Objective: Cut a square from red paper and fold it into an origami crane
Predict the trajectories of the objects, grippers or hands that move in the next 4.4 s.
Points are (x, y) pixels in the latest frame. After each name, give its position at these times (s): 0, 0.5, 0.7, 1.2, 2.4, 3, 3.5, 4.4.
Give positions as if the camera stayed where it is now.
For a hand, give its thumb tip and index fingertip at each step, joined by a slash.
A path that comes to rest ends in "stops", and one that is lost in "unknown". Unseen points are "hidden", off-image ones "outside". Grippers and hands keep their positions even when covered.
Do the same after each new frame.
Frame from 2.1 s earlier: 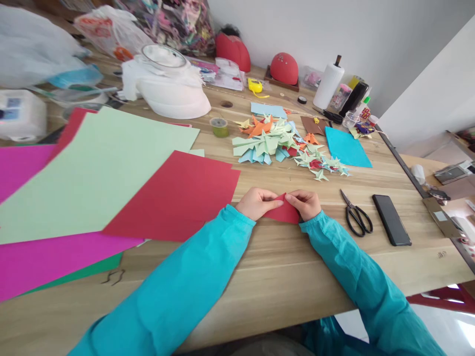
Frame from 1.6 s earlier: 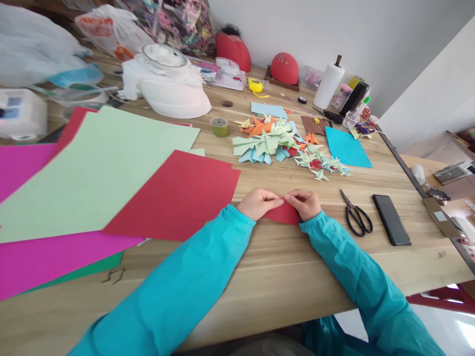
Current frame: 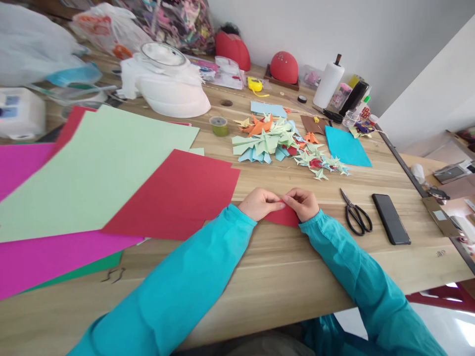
right hand: (282, 197)/(285, 202) (282, 197)/(285, 202) (284, 195)/(286, 201) (284, 197)/(285, 201) (291, 190)/(298, 198) (286, 194)/(293, 200) (283, 191)/(290, 198) (282, 193)/(283, 198)

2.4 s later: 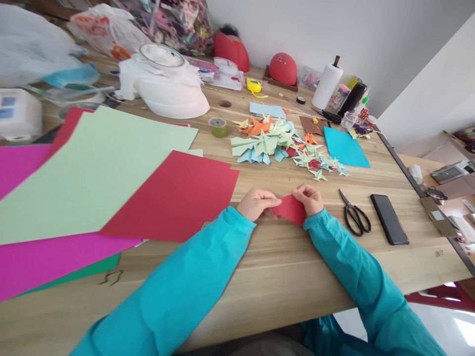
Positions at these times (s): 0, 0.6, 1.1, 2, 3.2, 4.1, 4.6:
small folded red paper: (289, 209) (285, 212) (283, 211) (281, 211) (272, 180) (274, 182) (281, 181)
left hand: (285, 203)/(281, 209) (282, 199)/(279, 204) (280, 200)/(278, 210) (281, 202)/(280, 208) (280, 191)/(275, 188) (281, 192)/(275, 192) (280, 190)/(275, 197)
right hand: (291, 191)/(298, 198) (285, 195)/(293, 201) (282, 192)/(290, 198) (282, 194)/(282, 199) (281, 194)/(279, 199) (276, 198)/(277, 203) unknown

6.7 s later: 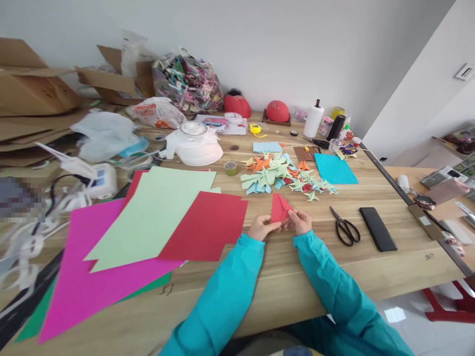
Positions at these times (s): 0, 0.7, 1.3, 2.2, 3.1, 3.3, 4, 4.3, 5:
small folded red paper: (280, 210) (277, 224) (279, 241) (278, 235) (293, 226) (284, 234) (279, 232) stops
left hand: (281, 220)/(279, 220) (268, 209)/(275, 216) (283, 223)/(275, 231) unknown
right hand: (288, 211)/(289, 216) (285, 216)/(286, 219) (282, 229)/(285, 230) (280, 226)/(283, 231) (293, 210)/(298, 220) (286, 217)/(292, 225) (278, 228)/(285, 231) stops

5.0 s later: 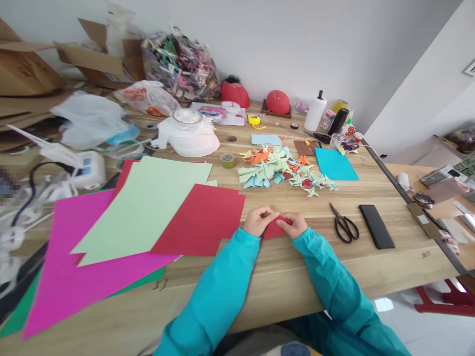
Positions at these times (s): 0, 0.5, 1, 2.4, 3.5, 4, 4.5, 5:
small folded red paper: (275, 228) (284, 211) (284, 214) (274, 224) stops
left hand: (279, 213)/(275, 218) (282, 218)/(284, 209) (277, 213)/(280, 211) stops
right hand: (275, 221)/(280, 227) (285, 209)/(284, 207) (289, 207)/(284, 208) (280, 216)/(279, 224) (279, 217)/(278, 227) (279, 217)/(279, 228) (279, 218)/(280, 229) (279, 218)/(282, 230)

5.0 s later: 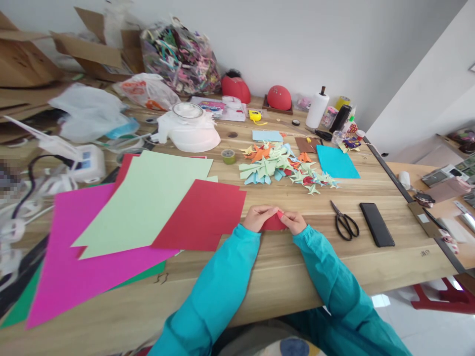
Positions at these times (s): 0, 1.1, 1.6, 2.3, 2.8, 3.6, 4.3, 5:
small folded red paper: (274, 222) (283, 225) (282, 226) (280, 226) (280, 226) (281, 225) (280, 226) (280, 228)
left hand: (278, 209)/(281, 212) (284, 219)/(283, 211) (284, 216)/(282, 212) (281, 211)/(280, 212) (282, 211)/(282, 212) (278, 206)/(279, 211) (281, 211)/(278, 214) (281, 215)/(278, 218)
right hand: (280, 215)/(283, 227) (284, 213)/(284, 216) (283, 214)/(283, 217) (280, 216)/(281, 214) (280, 216)/(283, 216) (283, 212)/(283, 214) (282, 213)/(282, 215) (283, 212)/(283, 219)

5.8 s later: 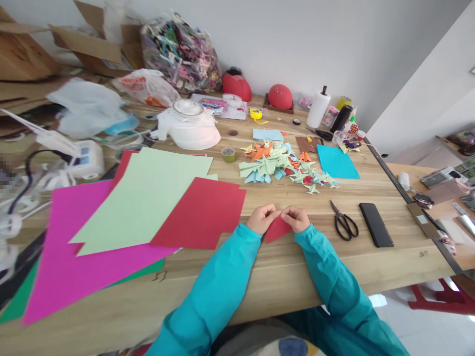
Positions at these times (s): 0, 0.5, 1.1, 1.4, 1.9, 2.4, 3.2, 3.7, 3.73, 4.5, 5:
small folded red paper: (277, 229) (278, 229) (278, 225) (277, 225) (280, 225) (281, 229) (282, 232) (281, 238) (281, 238) (280, 226) (286, 208)
left hand: (283, 211)/(273, 219) (284, 215)/(274, 221) (282, 210)/(274, 219) (281, 211)/(276, 217) (279, 213)/(276, 218) (280, 217)/(278, 223) (277, 219)/(276, 224) (278, 222)/(274, 228) (278, 222)/(274, 228) (274, 212)/(273, 217) (276, 207)/(276, 212)

